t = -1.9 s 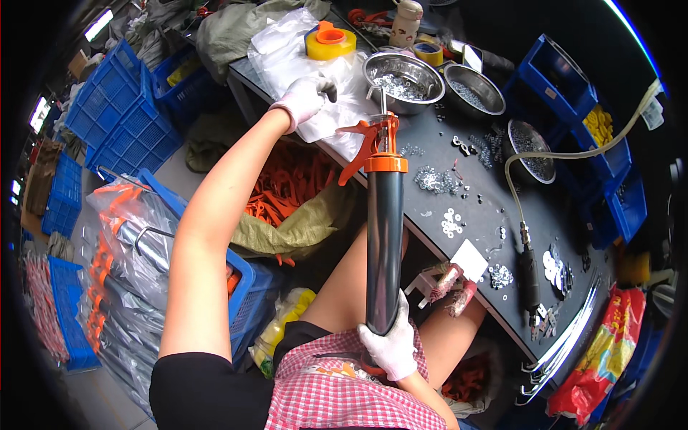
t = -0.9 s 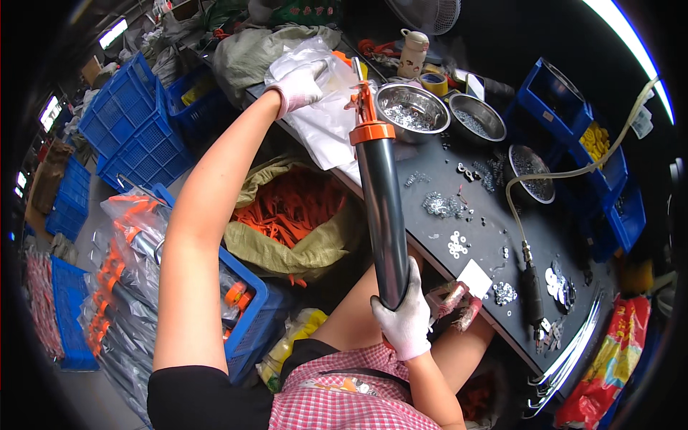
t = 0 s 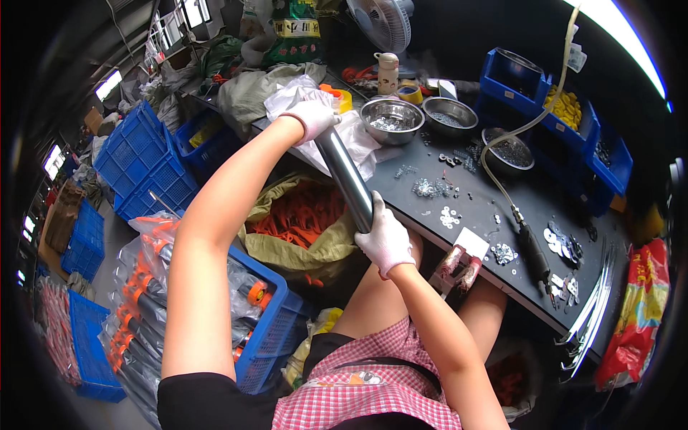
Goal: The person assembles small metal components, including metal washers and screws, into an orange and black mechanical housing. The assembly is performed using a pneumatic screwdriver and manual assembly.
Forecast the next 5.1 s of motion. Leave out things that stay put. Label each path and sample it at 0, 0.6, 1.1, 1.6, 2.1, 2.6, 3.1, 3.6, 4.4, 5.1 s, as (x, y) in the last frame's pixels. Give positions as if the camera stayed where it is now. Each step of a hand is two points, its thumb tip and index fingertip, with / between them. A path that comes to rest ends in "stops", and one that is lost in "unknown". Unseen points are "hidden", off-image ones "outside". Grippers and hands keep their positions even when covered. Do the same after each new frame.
black and orange caulking gun: (340, 164) (303, 214) (312, 310) (309, 264) (221, 340) (126, 400) (141, 400) (134, 394) hidden hidden
clear plastic bag: (314, 118) (257, 95) (355, 180) (334, 233) (220, 319) (132, 388) (146, 396) (137, 393) hidden hidden
left hand: (338, 118)/(331, 119) (267, 145)/(299, 132) (252, 256)/(323, 226) (329, 385)/(340, 374) (247, 390)/(245, 334) (135, 391)/(121, 381) (141, 400)/(123, 394) (222, 315)/(219, 305) (308, 218)/(302, 203) (317, 291)/(309, 277)
right hand: (365, 234)/(380, 193) (332, 288)/(361, 255) (445, 213)/(434, 235) (389, 370)/(380, 341) (311, 412)/(287, 382) (269, 375)/(239, 348) (287, 353)/(275, 335) (339, 360)/(325, 341) (413, 332)/(409, 324) (401, 300)/(405, 262)

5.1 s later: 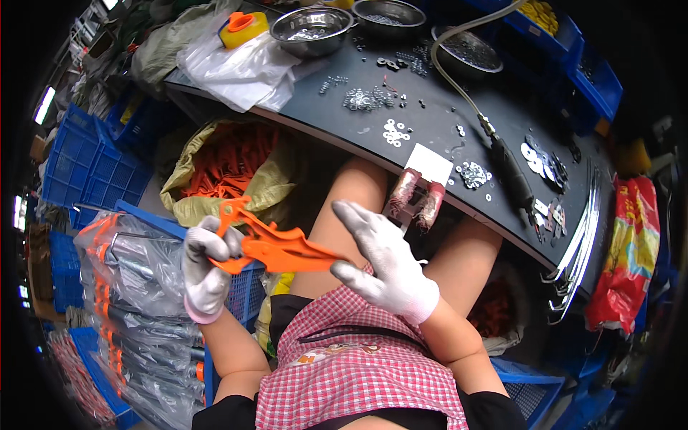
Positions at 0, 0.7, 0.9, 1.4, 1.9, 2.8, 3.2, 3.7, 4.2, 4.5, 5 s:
orange caulking gun handle frame: (269, 245) (288, 171) (280, 136) (249, 166) (279, 157) (399, 180) (403, 207) (416, 190) (420, 179) (412, 175) (403, 171)
small metal coil spring: hidden hidden hidden hidden (349, 93) (412, 200) (401, 232) (416, 211) (424, 202) (414, 196) (408, 193)
flat metal release lever: hidden hidden hidden hidden hidden hidden (574, 228) (549, 211) (451, 233) (436, 228) (434, 225)
left hand: (230, 272)/(218, 255) (275, 199)/(283, 167) (255, 177)/(222, 153) (252, 165)/(243, 153) (284, 159)/(281, 140) (393, 209)/(406, 180) (387, 224)/(403, 209) (406, 215)/(417, 197) (417, 206)/(427, 189) (401, 195)/(416, 181) (402, 192)/(411, 176)
right hand: (341, 260)/(339, 208) (303, 178)/(310, 186) (290, 150)/(302, 147) (362, 77)/(365, 71) (350, 103)/(358, 106) (410, 209)/(409, 205) (506, 222)/(500, 213) (551, 204)/(555, 207) (447, 227)/(467, 173) (433, 216)/(453, 172) (434, 207)/(448, 171)

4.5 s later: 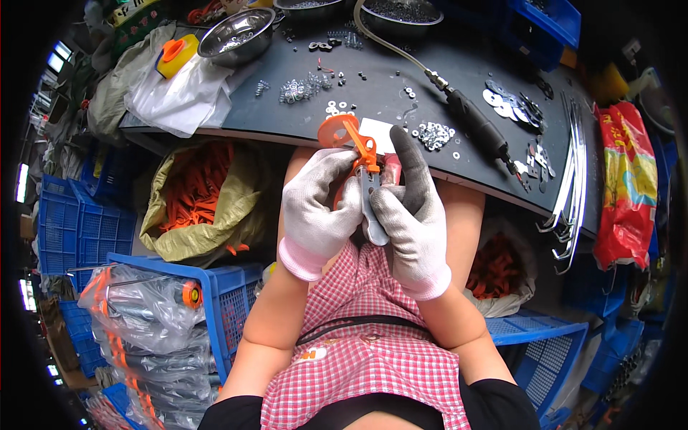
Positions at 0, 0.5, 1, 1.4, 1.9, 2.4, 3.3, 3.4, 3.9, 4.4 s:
orange caulking gun handle frame: (350, 153) (339, 152) (342, 152) (345, 155) (334, 156) (333, 157) (347, 168) (348, 168) (349, 173) (328, 78)
flat metal release lever: (372, 206) (370, 203) (365, 205) (362, 199) (352, 196) (341, 195) (352, 197) (356, 196) (357, 198) hidden
left hand: (344, 178)/(356, 158) (343, 174)/(349, 154) (345, 175)/(350, 152) (351, 181)/(353, 157) (342, 176)/(346, 157) (335, 175)/(345, 160) (369, 213)/(362, 172) (368, 213)/(365, 172) (364, 216)/(362, 181) (352, 83)/(351, 76)
right hand: (376, 192)/(396, 137) (375, 182)/(390, 137) (373, 190)/(383, 138) (366, 185)/(387, 131) (356, 182)/(379, 128) (352, 183)/(362, 127) (357, 198)/(357, 153) (360, 198)/(357, 155) (372, 198)/(359, 156) (365, 74)/(369, 67)

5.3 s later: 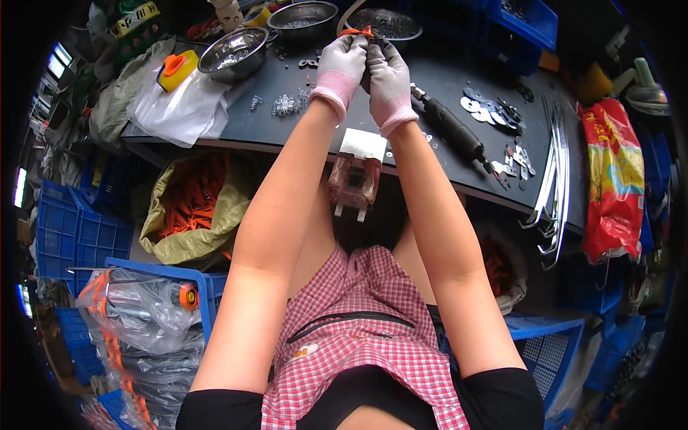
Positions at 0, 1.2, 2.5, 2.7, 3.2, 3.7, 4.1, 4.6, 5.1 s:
orange caulking gun handle frame: (355, 41) (338, 109) (336, 122) (336, 122) (327, 127) (325, 137) (251, 182) (224, 165) (313, 170)
small metal coil spring: hidden (357, 128) (348, 137) (347, 139) hidden hidden hidden hidden hidden
flat metal release lever: hidden (406, 131) (365, 177) (364, 176) (354, 162) (339, 141) (264, 194) (241, 174) hidden
small dark metal push plate: hidden hidden hidden hidden hidden hidden (315, 60) (270, 69) (342, 176)
left hand: (364, 38)/(366, 46) (336, 136)/(344, 110) (342, 139)/(353, 128) (347, 145)/(347, 129) (338, 140)/(345, 135) (345, 166)/(349, 136) (271, 209)/(248, 174) (245, 182)/(222, 151) (342, 199)/(330, 137)
right hand: (371, 42)/(364, 35) (367, 137)/(368, 127) (371, 164)/(378, 112) (367, 162)/(380, 101) (357, 140)/(368, 101) (343, 138)/(379, 89) (313, 61)/(317, 54) (268, 62)/(265, 63) (356, 168)/(352, 158)

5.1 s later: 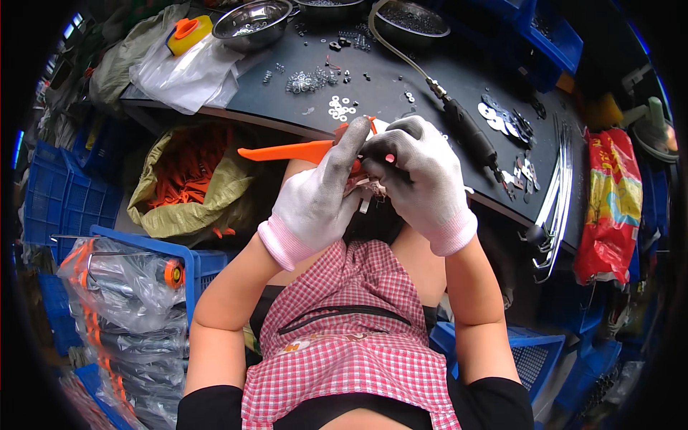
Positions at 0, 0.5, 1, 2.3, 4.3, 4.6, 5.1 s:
orange caulking gun handle frame: (333, 153) (345, 189) (405, 186) (363, 174) (273, 158) (272, 182) (222, 6)
flat metal release lever: hidden hidden hidden (355, 199) (298, 178) (313, 195) (259, 42)
hooked steel rod: hidden hidden hidden (560, 228) (354, 239) (328, 192) (318, 57)
left hand: (358, 187)/(359, 120) (363, 230)/(374, 216) (385, 215)/(425, 177) (347, 203)/(357, 162) (300, 177)/(292, 137) (313, 198)/(303, 155) (268, 48)/outside
right hand: (379, 156)/(377, 146) (364, 226)/(351, 212) (418, 204)/(428, 190) (573, 208)/(577, 211) (368, 245)/(345, 222) (336, 206)/(331, 180) (306, 32)/(288, 29)

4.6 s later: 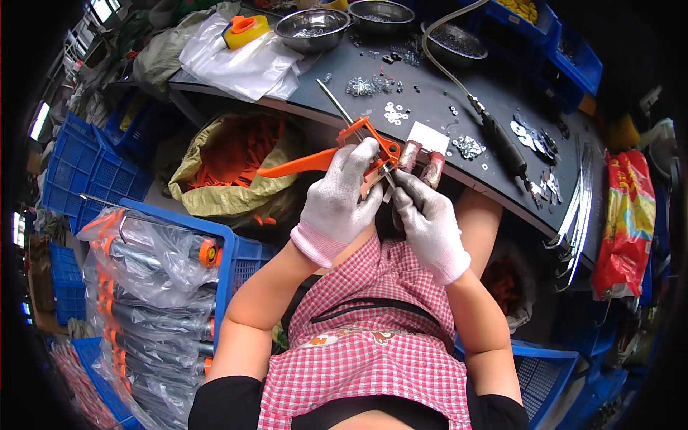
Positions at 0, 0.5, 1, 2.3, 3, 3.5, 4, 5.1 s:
orange caulking gun handle frame: (349, 156) outside (400, 78) (423, 192) stops
flat metal release lever: (375, 178) (363, 36) (406, 118) hidden hidden hidden hidden hidden
hooked steel rod: (388, 177) (402, 57) (423, 112) (434, 156) stops
orange ring cap: hidden hidden hidden hidden (590, 197) (564, 144) (579, 162) (507, 150)
black plastic plunger disc: (562, 128) (562, 128) (562, 128) (562, 128) (562, 128) (562, 128) (548, 136) (492, 134)
left hand: (372, 183)/(371, 141) (382, 41)/outside (400, 51)/(421, 35) (393, 45)/(394, 41) (407, 156)/(404, 141) (408, 166)/(396, 149) (422, 177)/(421, 165) (419, 178)/(416, 160)
right hand: (393, 192)/(387, 170) (393, 37)/(375, 33) (411, 109)/(400, 107) (498, 300)/(505, 299) (585, 178)/(587, 180) (568, 142)/(568, 136) (562, 131)/(557, 133) (490, 123)/(471, 114)

